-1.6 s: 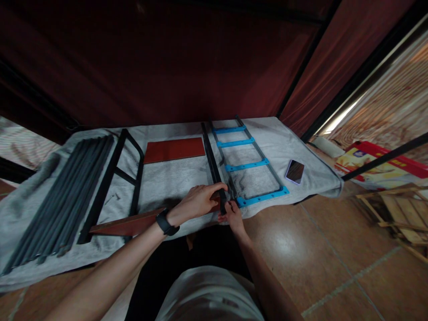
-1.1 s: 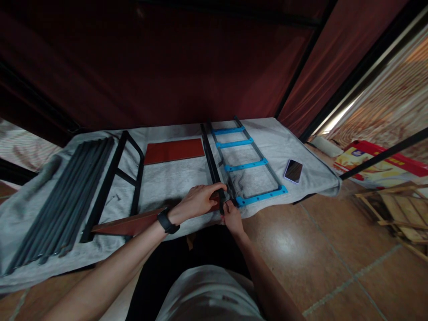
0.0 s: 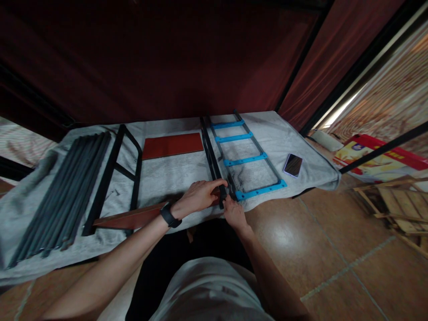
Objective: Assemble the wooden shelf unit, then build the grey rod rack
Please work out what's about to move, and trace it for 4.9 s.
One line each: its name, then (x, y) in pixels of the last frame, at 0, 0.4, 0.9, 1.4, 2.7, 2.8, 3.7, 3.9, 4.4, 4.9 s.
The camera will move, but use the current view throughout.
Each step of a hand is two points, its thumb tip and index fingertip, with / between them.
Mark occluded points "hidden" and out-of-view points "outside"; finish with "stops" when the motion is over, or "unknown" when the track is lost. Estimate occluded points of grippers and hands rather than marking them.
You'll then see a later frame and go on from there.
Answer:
red-brown wooden shelf board: (148, 215) (153, 215) (197, 206) (197, 206) (153, 216) (150, 217) stops
left hand: (219, 198)/(228, 188) (218, 199)/(230, 183) (155, 210)/(164, 194) (94, 225)/(96, 228) (213, 196)/(216, 185) (217, 196)/(220, 187) (216, 193)/(220, 191) stops
right hand: (225, 203)/(222, 201) (230, 199)/(227, 188) (234, 188)/(232, 179) (235, 183)/(236, 175) (246, 191)/(238, 185) (238, 193)/(231, 188) (232, 188)/(225, 183) stops

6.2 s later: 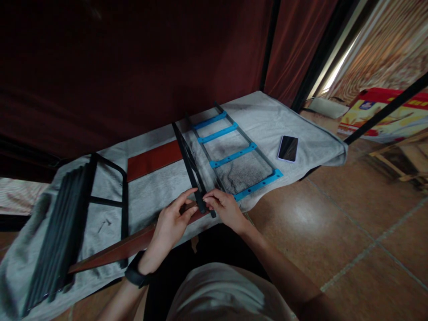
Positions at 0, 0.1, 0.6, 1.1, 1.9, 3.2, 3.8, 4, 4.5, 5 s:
left hand: (195, 207)/(195, 192) (195, 207)/(198, 192) (194, 209)/(201, 193) (194, 209)/(202, 191) (194, 209)/(204, 193) (194, 209)/(201, 187) (195, 209)/(202, 188) (194, 209)/(199, 186) (193, 210)/(195, 186) (193, 210)/(198, 211)

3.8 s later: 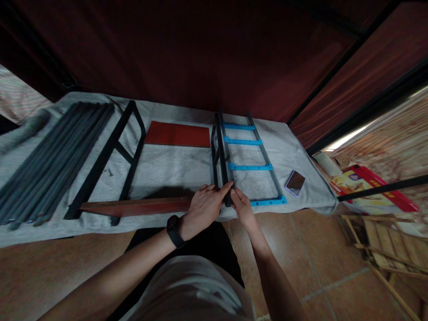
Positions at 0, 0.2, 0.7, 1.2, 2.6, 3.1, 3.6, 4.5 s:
black metal side frame: (121, 152) (121, 152) (121, 152) (121, 152) (121, 152) (117, 155) (112, 157) (121, 162)
red-brown wooden shelf board: (150, 206) (150, 207) (150, 207) (150, 207) (149, 207) (172, 208) (176, 208) (182, 210)
left hand: (219, 199)/(231, 184) (218, 198)/(230, 180) (217, 198)/(226, 179) (218, 198)/(220, 201) (217, 206)/(222, 194) (48, 211)/(65, 211) (63, 211)/(71, 214) (82, 181)/(88, 180)
right hand: (231, 191)/(229, 199) (232, 193)/(230, 199) (230, 191)/(232, 201) (230, 193)/(230, 200) (233, 198)/(227, 197) (233, 201)/(230, 200) (233, 201)/(232, 200) (236, 184)/(236, 181)

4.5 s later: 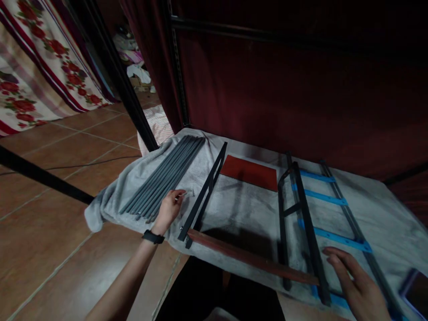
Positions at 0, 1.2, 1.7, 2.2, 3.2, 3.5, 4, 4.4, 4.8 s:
left hand: (184, 197)/(185, 195) (219, 173)/(217, 171) (220, 172)/(219, 172) (219, 165)/(218, 165) (220, 154)/(221, 157) (220, 154)/(221, 158) unknown
right hand: (331, 261)/(325, 253) (251, 164)/(251, 163) unknown

